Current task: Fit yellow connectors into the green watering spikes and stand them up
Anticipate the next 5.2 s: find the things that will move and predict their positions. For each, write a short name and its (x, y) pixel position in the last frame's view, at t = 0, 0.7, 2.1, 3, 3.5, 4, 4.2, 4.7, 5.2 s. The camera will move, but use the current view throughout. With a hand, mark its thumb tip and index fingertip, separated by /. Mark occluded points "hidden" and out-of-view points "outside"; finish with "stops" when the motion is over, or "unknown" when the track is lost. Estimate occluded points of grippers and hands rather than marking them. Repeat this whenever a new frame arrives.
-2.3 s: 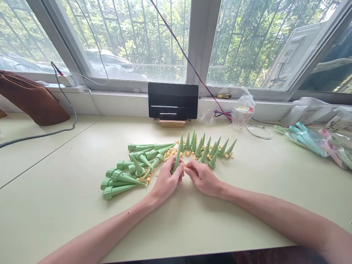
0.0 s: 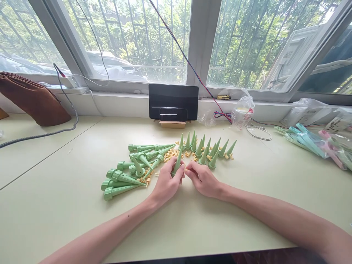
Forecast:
green watering spike: (177, 164) (178, 163) (181, 159) stops
left hand: (186, 165)/(184, 169) (187, 165)/(186, 168) (190, 166)/(189, 162) stops
right hand: (187, 171)/(187, 177) (189, 169)/(191, 177) (190, 165)/(189, 165) (191, 164)/(191, 166) (191, 163)/(192, 167) (192, 163)/(194, 169) (192, 163)/(194, 170) (191, 163)/(193, 170) (189, 165)/(189, 167)

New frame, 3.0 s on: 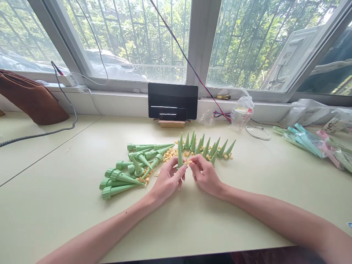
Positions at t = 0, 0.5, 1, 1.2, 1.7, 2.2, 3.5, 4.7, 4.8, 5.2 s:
green watering spike: (180, 158) (180, 159) (181, 159) (181, 159) (181, 158) (182, 158) (183, 159) (190, 162) (189, 163) (188, 161)
left hand: (189, 166)/(188, 162) (190, 166)/(189, 163) (190, 166)/(189, 163) (190, 167)/(189, 163) (190, 167)/(189, 163) (188, 165)/(190, 162) (187, 162)/(190, 163) (187, 170)/(192, 164) (188, 170)/(192, 164) (192, 173)/(192, 166)
right hand: (190, 163)/(190, 166) (190, 163)/(191, 167) (191, 163)/(193, 169) (191, 163)/(193, 170) (190, 162)/(192, 169) (188, 165)/(188, 166) (188, 166)/(189, 168) (192, 162)/(196, 173) stops

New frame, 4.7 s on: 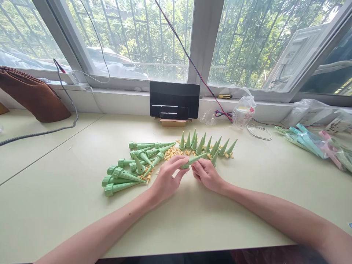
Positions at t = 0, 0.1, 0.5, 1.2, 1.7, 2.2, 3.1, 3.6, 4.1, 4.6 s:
left hand: (188, 168)/(193, 163) (189, 169)/(193, 163) (193, 172)/(193, 165) (192, 171)/(192, 165) (194, 170)/(192, 169) (193, 171)/(192, 166) (192, 166)/(192, 175) (193, 167)/(190, 180) (192, 167)/(189, 179) (188, 165)/(188, 167)
right hand: (193, 160)/(197, 172) (193, 160)/(198, 172) (193, 160)/(198, 172) (194, 161)/(197, 172) (194, 162)/(198, 173) (194, 161)/(198, 172) (188, 171)/(198, 177) (186, 172)/(197, 178) (187, 172)/(197, 177) (187, 168)/(194, 175)

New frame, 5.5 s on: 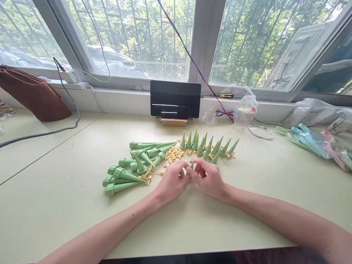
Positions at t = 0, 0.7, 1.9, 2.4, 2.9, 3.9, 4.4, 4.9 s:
green watering spike: (190, 169) (192, 176) (197, 181) (205, 173) (226, 157) (223, 155) (216, 156) (221, 157)
small yellow connector: hidden hidden (198, 171) (206, 165) (226, 153) hidden hidden hidden
left hand: (190, 174)/(190, 176) (192, 180)/(195, 180) (194, 180)/(194, 185) (198, 184)/(197, 179) (193, 182)/(196, 186) (193, 184)/(194, 190) stops
right hand: (190, 170)/(190, 165) (194, 175)/(192, 178) unknown

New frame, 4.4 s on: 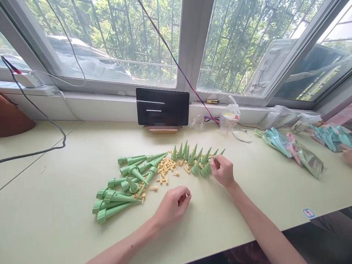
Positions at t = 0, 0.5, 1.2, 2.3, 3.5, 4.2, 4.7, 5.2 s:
green watering spike: (149, 178) (149, 178) (149, 178) (149, 178) (149, 185) (149, 185) (169, 173) (162, 179)
left hand: (188, 196)/(189, 203) (189, 196)/(189, 203) (190, 198)/(183, 209) (180, 214)/(167, 227) (180, 214)/(167, 226) (179, 213)/(167, 225) (172, 196)/(166, 207) (166, 184)/(167, 183)
right hand: (213, 159)/(212, 165) (219, 160)/(221, 158) (197, 179)/(193, 180) (157, 179)/(149, 175) (161, 179)/(153, 180) (166, 179)/(152, 182) (178, 177)/(173, 172) (170, 188)/(166, 183)

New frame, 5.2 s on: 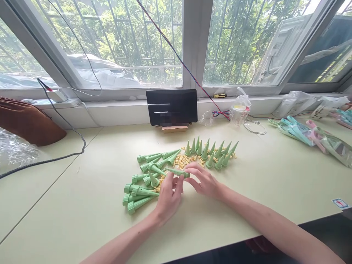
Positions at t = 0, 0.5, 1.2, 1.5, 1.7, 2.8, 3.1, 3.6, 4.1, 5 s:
right hand: (188, 180)/(184, 175) (194, 166)/(191, 163) (190, 173)/(185, 172) (187, 177)/(183, 174) (187, 177)/(183, 169) (186, 176)/(185, 178) (187, 175)/(187, 179) (191, 171)/(187, 172) (192, 174)/(190, 176) (191, 176)/(189, 180)

